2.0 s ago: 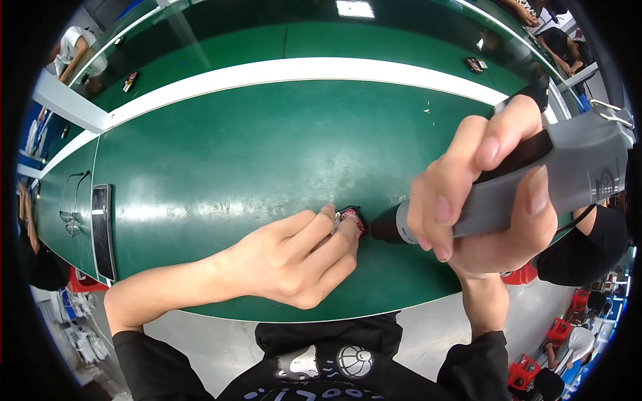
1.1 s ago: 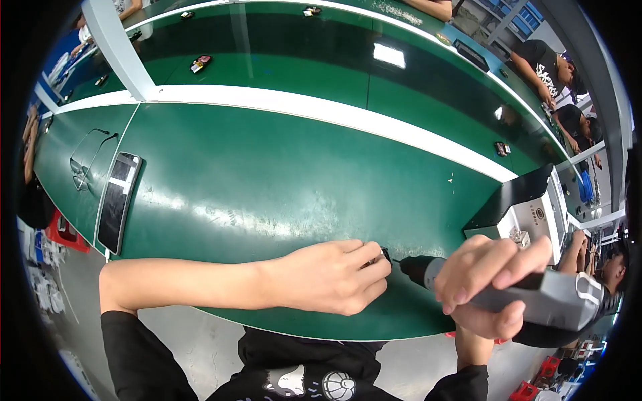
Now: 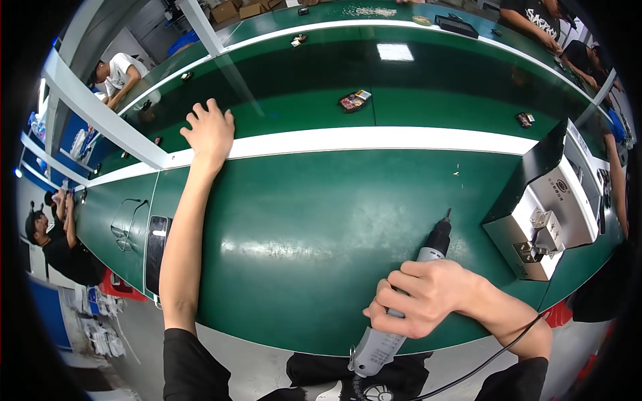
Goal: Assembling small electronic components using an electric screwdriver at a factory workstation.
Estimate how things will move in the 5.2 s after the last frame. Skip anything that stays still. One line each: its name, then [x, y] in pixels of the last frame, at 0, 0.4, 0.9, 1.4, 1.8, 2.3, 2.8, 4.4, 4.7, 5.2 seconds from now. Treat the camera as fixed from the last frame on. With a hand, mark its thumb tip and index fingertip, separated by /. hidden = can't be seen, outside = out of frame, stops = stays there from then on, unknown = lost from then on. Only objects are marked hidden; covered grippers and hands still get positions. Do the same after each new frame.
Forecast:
gray electric screwdriver: [406, 299] [577, 260] [623, 220] [600, 226] [556, 244] [529, 252] [523, 247] [610, 222] [604, 245] [587, 304]
small black and pink electronic component: [254, 169] [319, 206] [412, 256] [420, 261] [415, 276] [408, 271] [410, 272] [317, 104] stops
left hand: [228, 113]/[215, 103] [231, 112]/[224, 101] [385, 267]/[391, 252] [385, 276]/[407, 258] [391, 286]/[403, 279] [388, 287]/[397, 281] [397, 283]/[396, 282] [258, 106]/[260, 100] [384, 258]/[380, 217] outside/[476, 399]
right hand: [372, 299]/[399, 304] [530, 221]/[544, 211] unknown

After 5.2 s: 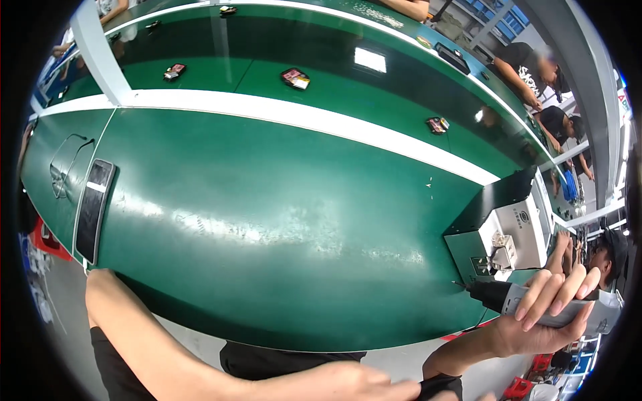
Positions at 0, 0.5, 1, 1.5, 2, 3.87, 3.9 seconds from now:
gray electric screwdriver: [542, 305] [547, 307] [541, 296] [537, 281] [524, 266] [488, 273] [487, 272]
small black and pink electronic component: [175, 71] [195, 62] [220, 54] [358, 247] [361, 269] [361, 276] [361, 276]
left hand: outside/[473, 374] [193, 82]/[194, 65] [218, 74]/[235, 53] [347, 272]/[369, 248] [341, 284]/[355, 278] [349, 285]/[359, 281] [349, 285]/[358, 281]
right hand: [586, 300]/[579, 287] [586, 303]/[580, 290] [585, 295]/[574, 282] [595, 271]/[580, 259] [561, 251]/[540, 241] [540, 264]/[514, 251] [540, 265]/[513, 252]

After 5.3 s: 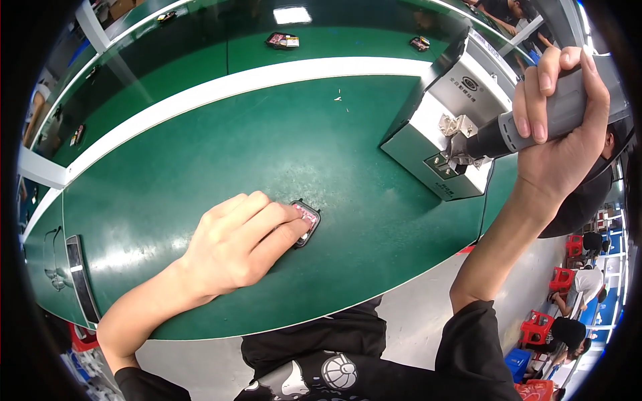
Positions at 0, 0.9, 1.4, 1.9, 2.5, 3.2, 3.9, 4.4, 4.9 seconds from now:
gray electric screwdriver: [537, 118] [547, 157] [538, 109] [503, 255] [411, 311] [506, 288] [486, 271] [459, 274] [444, 268]
small black and pink electronic component: [304, 222] [303, 222] [309, 222] [179, 84] [255, 55] stops
small black and pink electronic component: [77, 134] [77, 134] [77, 134] [77, 134] [95, 116] [303, 250] [306, 248] [312, 249] [312, 247]
left hand: [285, 238]/[298, 219] [282, 237]/[296, 222] [286, 237]/[300, 219] [172, 95]/[173, 76] [104, 116]/[98, 100] [270, 275]/[291, 249] [298, 260]/[304, 255] [300, 264]/[307, 259] [301, 267]/[307, 260]
right hand: [590, 73]/[566, 66] [606, 128]/[575, 108] [577, 55]/[550, 56] [519, 335]/[544, 262] [357, 377]/[400, 358] outside/[555, 353] [553, 364]/[570, 298] [554, 338]/[550, 280] [546, 273]/[509, 238]

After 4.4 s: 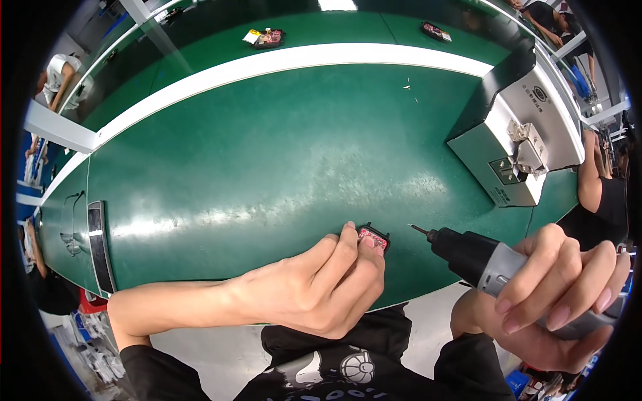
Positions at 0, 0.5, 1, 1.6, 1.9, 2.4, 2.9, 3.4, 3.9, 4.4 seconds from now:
gray electric screwdriver: [522, 281] [520, 272] [516, 263] [524, 253] [565, 227] [605, 138] [593, 126] [589, 141] [439, 280] [397, 173]
small black and pink electronic component: [372, 240] [372, 238] [371, 239] [374, 239] [366, 232] [231, 40] [250, 33] stops
left hand: [352, 255]/[361, 250] [354, 257]/[362, 251] [354, 261]/[362, 250] [351, 262]/[363, 251] [340, 250]/[357, 235] [212, 56]/[212, 42] [214, 54]/[218, 45] [216, 53]/[220, 47] [214, 59]/[217, 51] [407, 346]/[393, 325]
right hand: [589, 348]/[594, 294] [601, 283]/[576, 248] [592, 272]/[565, 220] [561, 259]/[525, 218] unknown

